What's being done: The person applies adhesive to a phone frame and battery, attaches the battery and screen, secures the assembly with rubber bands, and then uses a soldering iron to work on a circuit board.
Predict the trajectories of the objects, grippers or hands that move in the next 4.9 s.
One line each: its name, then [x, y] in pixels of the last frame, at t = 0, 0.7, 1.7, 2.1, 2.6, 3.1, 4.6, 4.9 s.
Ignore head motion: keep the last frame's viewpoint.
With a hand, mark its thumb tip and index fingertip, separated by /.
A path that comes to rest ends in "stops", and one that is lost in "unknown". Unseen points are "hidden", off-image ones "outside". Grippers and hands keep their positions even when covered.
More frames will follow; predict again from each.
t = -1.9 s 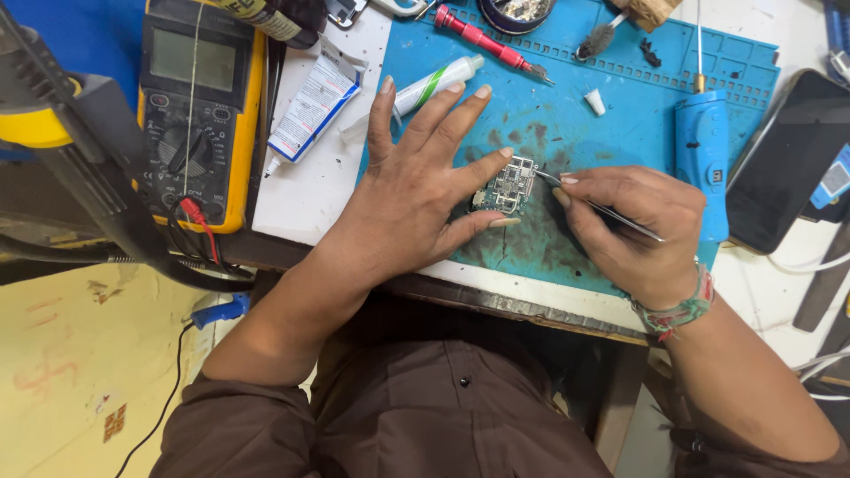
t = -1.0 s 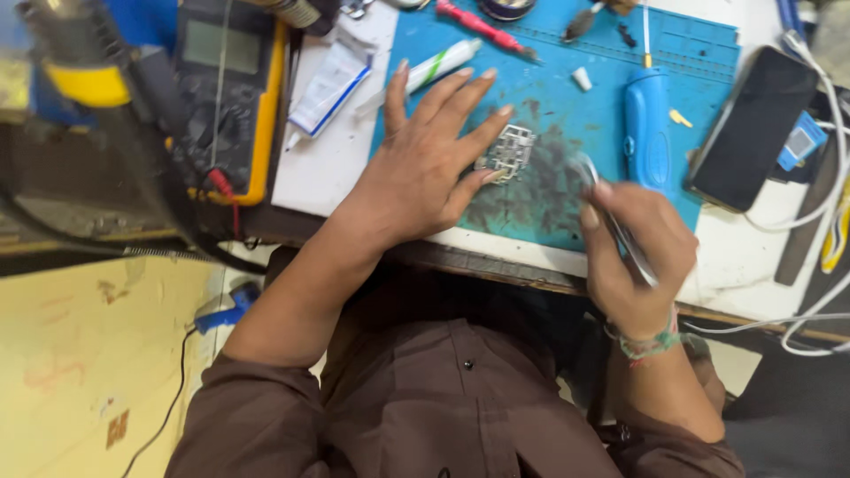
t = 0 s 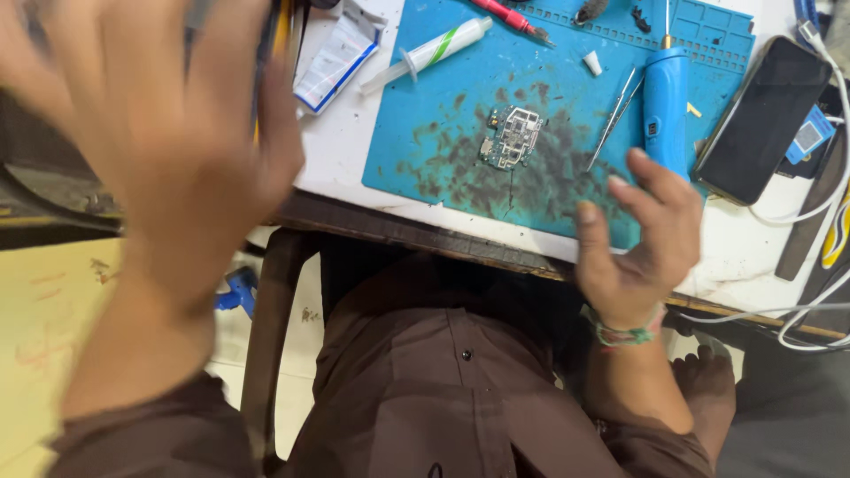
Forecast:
small circuit board: [511, 138] [511, 138] [511, 138] [511, 138] [511, 138] [497, 119] [499, 109] [499, 107]
grey corded soldering iron: hidden hidden [670, 236] [736, 287] [655, 200] [603, 262] [581, 229] [576, 227]
right hand: [588, 202]/[616, 182] [552, 200]/[570, 188] [644, 241]/[699, 173] [749, 232]/[766, 168] [659, 200]/[666, 185] [574, 238]/[585, 230] [550, 203]/[568, 192] [549, 202]/[566, 191]

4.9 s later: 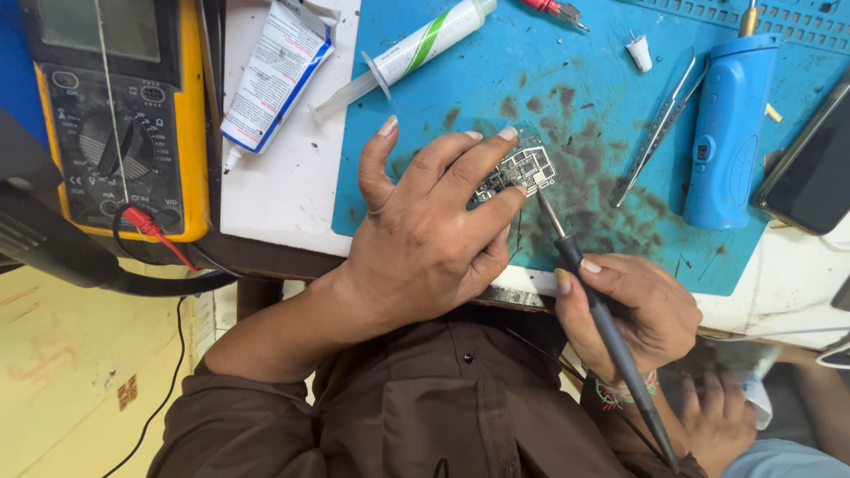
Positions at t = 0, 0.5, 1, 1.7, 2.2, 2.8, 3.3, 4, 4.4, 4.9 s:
left hand: [498, 226]/[509, 199] [498, 227]/[508, 198] [498, 224]/[505, 197] [498, 225]/[508, 196] [498, 224]/[509, 195] [499, 225]/[509, 196] [497, 225]/[507, 198] [516, 220]/[528, 191] stops

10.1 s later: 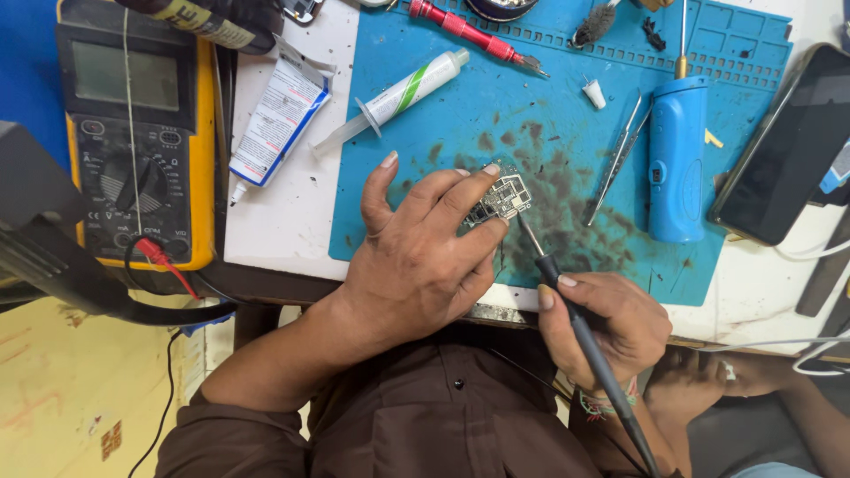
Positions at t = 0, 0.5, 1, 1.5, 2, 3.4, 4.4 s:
small circuit board: [498, 199] [496, 197] [496, 201] [496, 201] [500, 201] [504, 241] [497, 226]
grey corded soldering iron: [580, 329] [586, 324] [583, 328] [583, 329] [584, 329] [611, 332] [600, 323]
left hand: [489, 251]/[497, 226] [489, 253]/[497, 224] [490, 252]/[497, 226] [490, 252]/[497, 227] [494, 251]/[498, 229] [508, 285]/[521, 205] [506, 270]/[509, 222]
right hand: [553, 285]/[571, 280] [554, 282]/[573, 278] [551, 281]/[569, 278] [550, 282]/[568, 276] [551, 283]/[569, 275] [571, 283]/[591, 271] [561, 280]/[580, 270]

